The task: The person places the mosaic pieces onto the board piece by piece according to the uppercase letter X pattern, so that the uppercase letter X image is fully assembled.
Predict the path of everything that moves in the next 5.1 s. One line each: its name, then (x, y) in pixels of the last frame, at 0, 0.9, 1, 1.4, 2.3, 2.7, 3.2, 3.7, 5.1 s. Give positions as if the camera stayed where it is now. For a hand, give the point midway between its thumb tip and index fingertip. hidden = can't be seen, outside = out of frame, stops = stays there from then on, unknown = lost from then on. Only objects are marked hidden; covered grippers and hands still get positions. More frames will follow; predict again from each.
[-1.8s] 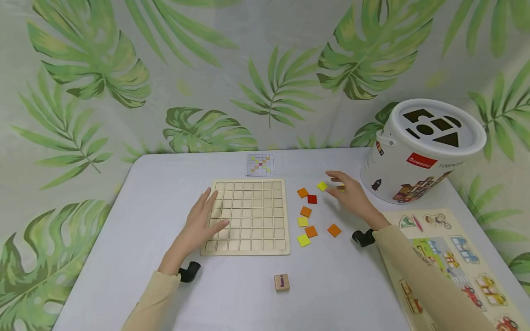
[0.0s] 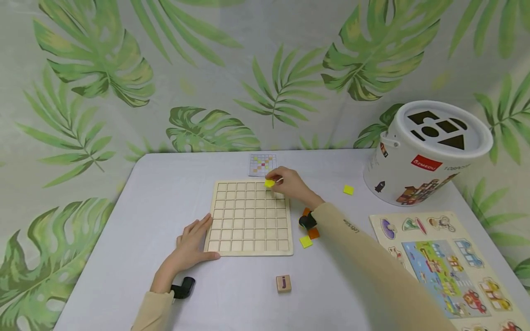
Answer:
yellow square mosaic tile: (269, 184) (230, 195) stops
orange square mosaic tile: (305, 193) (305, 193) (305, 193) (305, 193) (304, 193) (300, 192) (274, 193) (270, 194) (270, 194)
right hand: (273, 184) (236, 194) (236, 194) (255, 186) (305, 194) (300, 192) (275, 193) (272, 193) (306, 223)

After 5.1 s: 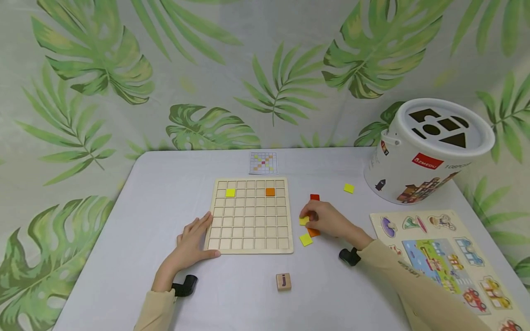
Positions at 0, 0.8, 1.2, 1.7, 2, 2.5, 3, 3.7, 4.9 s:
yellow square mosaic tile: (304, 220) (291, 209) (258, 198) (240, 200) stops
orange square mosaic tile: (308, 211) (308, 211) (308, 211) (308, 211) (308, 211) (308, 211) (309, 211) (291, 204) (260, 201)
right hand: (306, 221) (292, 210) (259, 199) (241, 200) (241, 201) (282, 196) (311, 210) (294, 204) (274, 195)

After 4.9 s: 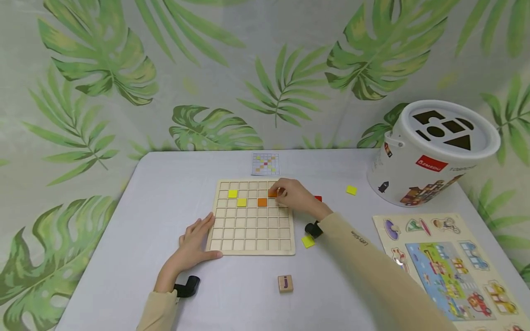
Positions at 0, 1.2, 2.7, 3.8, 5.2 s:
red square mosaic tile: (318, 199) (313, 198) (251, 212) stops
orange square mosaic tile: (314, 232) (314, 232) (314, 232) (314, 228) (240, 221)
right hand: (277, 196) (317, 199) (274, 204) (316, 228) (244, 222)

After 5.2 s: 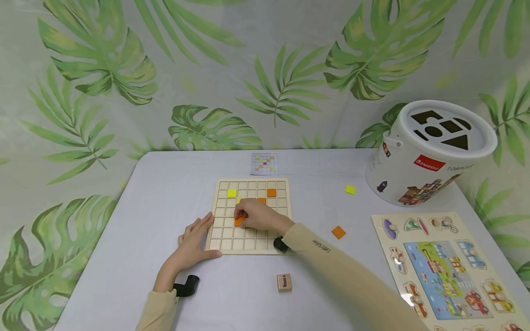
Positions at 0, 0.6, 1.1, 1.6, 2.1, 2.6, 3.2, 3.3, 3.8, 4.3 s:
yellow square mosaic tile: (307, 241) (307, 241) (307, 240) (301, 232) (267, 220) (261, 221) stops
orange square mosaic tile: (339, 232) (339, 232) (339, 232) (339, 232) (339, 232) (339, 232) (339, 232) (339, 232) (333, 231) (283, 225)
right hand: (243, 222) (294, 215) (311, 240) (304, 232) (271, 221) (266, 220) (326, 222) (334, 225) (335, 230) (284, 225)

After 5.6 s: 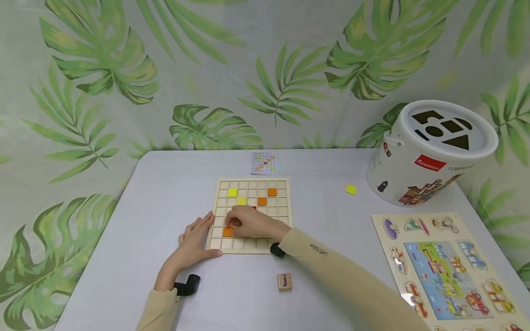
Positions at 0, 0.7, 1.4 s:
yellow square mosaic tile: (351, 189) (351, 189) (341, 193)
right hand: (235, 229) (336, 191) (341, 194)

